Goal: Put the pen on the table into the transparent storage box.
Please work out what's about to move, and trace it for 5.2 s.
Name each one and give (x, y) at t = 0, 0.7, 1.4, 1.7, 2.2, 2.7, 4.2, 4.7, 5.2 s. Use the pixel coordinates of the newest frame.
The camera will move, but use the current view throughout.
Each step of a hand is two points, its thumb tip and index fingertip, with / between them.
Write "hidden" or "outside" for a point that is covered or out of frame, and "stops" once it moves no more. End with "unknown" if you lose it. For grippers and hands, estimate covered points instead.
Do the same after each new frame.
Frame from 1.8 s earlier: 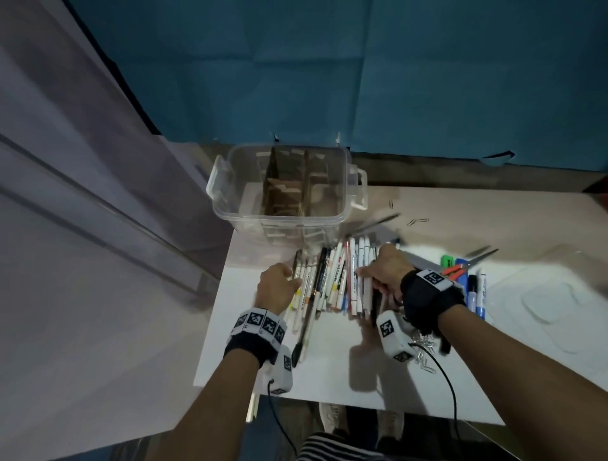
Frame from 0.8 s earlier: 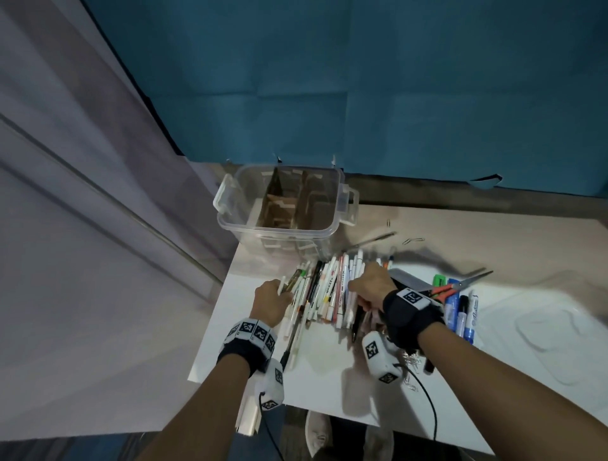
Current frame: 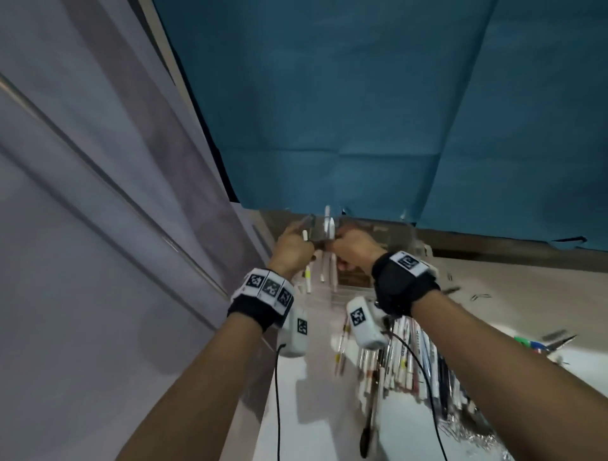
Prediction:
bunch of white printed pens: (342, 347) (342, 347) (345, 350) (332, 349) (322, 346) (310, 342) (319, 267) stops
bunch of white and green pens: hidden (360, 353) (360, 353) (356, 352) (337, 345) (332, 347) hidden hidden hidden
bunch of black and white-orange pens: hidden hidden hidden hidden hidden hidden (368, 371) (374, 346) (359, 346)
left hand: (309, 245)/(317, 230) (324, 315)/(330, 325) (340, 360)/(335, 362) (328, 364)/(323, 366) (317, 362)/(312, 360) (311, 355)/(303, 361) (337, 351)/(333, 357) (351, 362)/(339, 354) (343, 357)/(331, 352)
right hand: (319, 245)/(327, 255) (374, 353)/(384, 361) (382, 372)/(393, 383) (357, 371)/(360, 378) (336, 347)/(345, 346) (324, 350)/(332, 347) (367, 362)/(382, 375) (373, 357)/(379, 359) (354, 356)/(360, 351)

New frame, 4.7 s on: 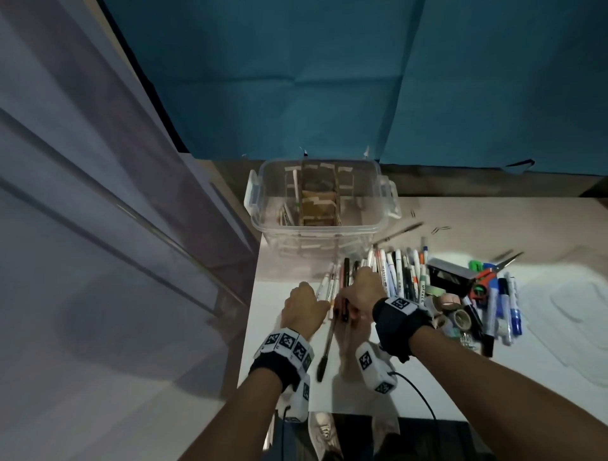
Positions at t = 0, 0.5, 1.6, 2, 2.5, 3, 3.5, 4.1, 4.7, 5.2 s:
pair of white pens: (326, 287) (315, 284) (295, 283) (263, 213) (279, 211) hidden hidden hidden hidden hidden
bunch of black and white-orange pens: (345, 285) (331, 288) (318, 299) (309, 238) (292, 214) (292, 214) (292, 214) (292, 214) (292, 214) hidden
black pen: (326, 354) (326, 354) (326, 354) (326, 354) (326, 354) (319, 327) (312, 328) (322, 287) (294, 300) (223, 171)
orange pen: hidden hidden (337, 283) (337, 283) (337, 283) (337, 283) (337, 283) (334, 279) (312, 281) (267, 195)
bunch of slim white pens: hidden hidden hidden hidden hidden hidden (348, 298) (339, 332) (338, 292) (292, 170)
left hand: (324, 302)/(312, 297) (316, 299)/(304, 297) (289, 299)/(285, 301) (265, 231)/(267, 227) (266, 206)/(274, 216) (326, 334)/(318, 327) (312, 323)/(305, 317) (329, 296)/(318, 291) (302, 294)/(304, 297) (253, 191)/(258, 194)
right hand: (345, 295)/(350, 295) (327, 296)/(332, 291) (309, 297)/(318, 296) (292, 231)/(300, 240) (303, 200)/(317, 218) (348, 292)/(353, 286) (343, 284)/(345, 280) (342, 329)/(348, 334) (336, 292)/(341, 298) (285, 167)/(292, 174)

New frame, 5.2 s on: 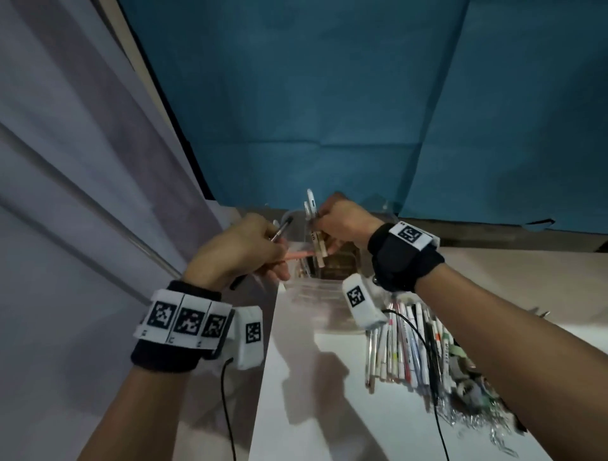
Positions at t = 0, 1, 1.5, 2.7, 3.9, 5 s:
bunch of clear and white pens: (371, 354) (371, 354) (369, 331) (364, 328) hidden hidden
bunch of white pens: (386, 352) (386, 352) (388, 326) (391, 340) hidden hidden
white pens with red print: hidden hidden hidden hidden (386, 340) (373, 324)
bunch of red and white pens: hidden hidden hidden hidden (405, 353) (402, 337)
left hand: (280, 249)/(284, 252) (365, 320)/(368, 330) (370, 344)/(360, 337) (350, 341)/(350, 343) (372, 309)/(378, 322) (365, 342)/(362, 343)
right hand: (310, 224)/(315, 230) (381, 343)/(389, 348) (383, 334)/(390, 334) (388, 341)/(393, 348) (408, 315)/(405, 326) (400, 339)/(404, 340)

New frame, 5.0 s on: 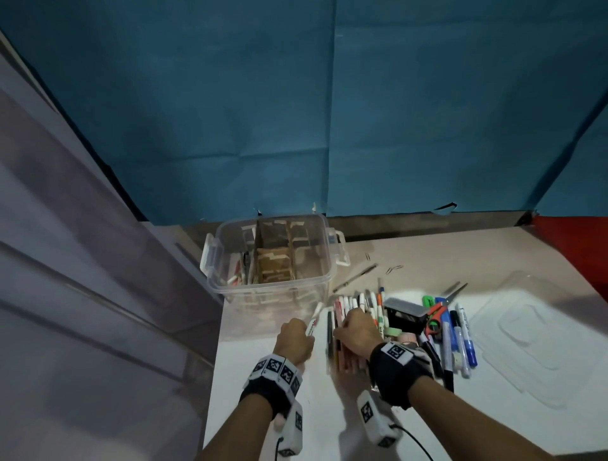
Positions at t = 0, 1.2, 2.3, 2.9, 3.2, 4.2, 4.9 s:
white pens with red print: (313, 320) (309, 325) (230, 260) hidden hidden hidden hidden
bunch of red and white pens: (340, 328) (326, 326) (246, 254) hidden hidden hidden hidden
white pen with orange end: hidden hidden (330, 339) (330, 339) (332, 338) (336, 334) (266, 274)
bunch of pale pink and black pens: hidden hidden (323, 336) (323, 336) (328, 323) (367, 330) (306, 259)
left hand: (309, 339)/(307, 340) (303, 343)/(309, 346) (224, 251)/(231, 246) (315, 330)/(320, 329) (318, 337)/(314, 325) (342, 333)/(330, 327) (279, 259)/(281, 267)
right hand: (339, 330)/(342, 331) (326, 339)/(327, 331) (241, 236)/(252, 252) (332, 327)/(335, 329) (331, 331)/(334, 328) (362, 320)/(372, 329) (298, 252)/(307, 264)

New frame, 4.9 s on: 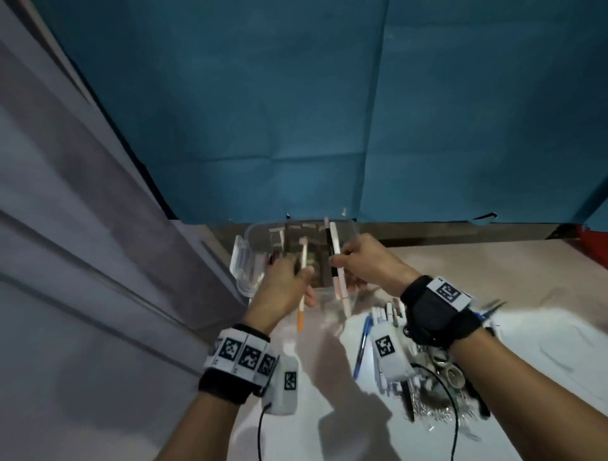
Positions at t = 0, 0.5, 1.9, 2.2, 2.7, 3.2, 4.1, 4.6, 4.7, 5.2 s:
white pen with orange end: (302, 283) (264, 266) hidden hidden hidden hidden hidden hidden hidden hidden
bunch of pale pink and black pens: (337, 266) (278, 262) (271, 269) (271, 269) (271, 269) (271, 269) hidden hidden hidden hidden
bunch of blue and white pens: (363, 346) (363, 346) (355, 326) (352, 328) (347, 329) (351, 282) (258, 270) stops
bunch of lavender pens: (380, 352) (380, 352) (378, 342) (369, 326) (360, 329) (401, 267) (275, 268) stops
pair of white marker pens: hidden hidden hidden hidden hidden (376, 340) (376, 340) (375, 329) (369, 330) (362, 323)
bunch of pink-white and black pens: hidden hidden hidden hidden hidden hidden (386, 341) (391, 335) (388, 334) (396, 317)
left hand: (311, 266)/(313, 274) (248, 252)/(260, 242) (348, 340)/(346, 331) (349, 342)/(344, 332) (344, 343)/(339, 339) (347, 296)/(353, 286) (350, 279)/(357, 286) (372, 351)/(364, 346) (366, 351)/(360, 346) (355, 341)/(350, 334)
right hand: (331, 259)/(340, 273) (285, 245)/(295, 260) (387, 329)/(391, 330) (373, 338)/(374, 331) (365, 340)/(368, 337) (393, 254)/(400, 264) (368, 241)/(376, 260) (388, 348)/(391, 342) (386, 349)/(388, 346) (387, 314)/(399, 323)

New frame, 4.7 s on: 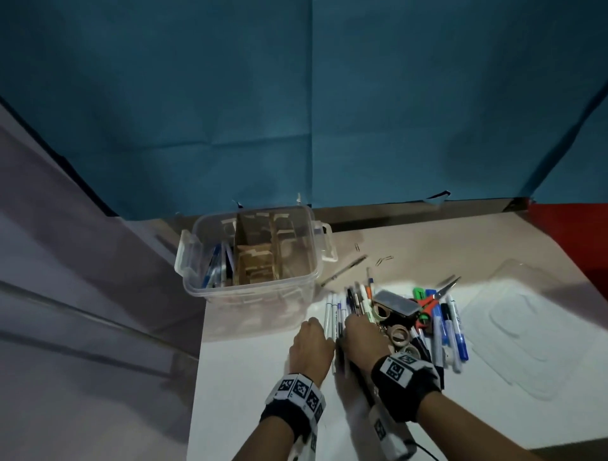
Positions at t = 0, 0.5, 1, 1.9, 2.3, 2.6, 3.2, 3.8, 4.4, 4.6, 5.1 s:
pair of white marker pens: (329, 318) (321, 312) (320, 321) (293, 289) (209, 240) (209, 244) (213, 255) (217, 263) stops
bunch of pink-white and black pens: (347, 321) (352, 304) (347, 352) (346, 237) (225, 236) (230, 259) stops
clear pen with blue cap: hidden hidden (329, 334) (329, 334) (329, 334) (329, 334) (329, 334) (327, 310) (311, 339) (310, 333) (312, 332)
dark pen with black cap: hidden hidden (339, 329) (339, 329) (339, 329) (339, 329) (339, 329) (338, 317) (332, 326) (323, 319) (350, 313)
left hand: (326, 339)/(321, 334) (315, 331)/(310, 324) (320, 339)/(312, 335) (295, 297)/(300, 292) (201, 247)/(208, 248) (206, 250)/(218, 251) (245, 248)/(248, 255) (333, 325)/(323, 317) (313, 333)/(307, 336) (313, 334)/(306, 340) (309, 329)/(307, 340)
right hand: (346, 336)/(348, 332) (345, 301)/(357, 309) (351, 365)/(362, 363) (334, 227)/(334, 232) (209, 231)/(216, 237) (253, 230)/(256, 235) (335, 281)/(336, 283) (348, 323)/(351, 319) (331, 319)/(339, 317) (329, 324)/(333, 323) (345, 312)/(349, 313)

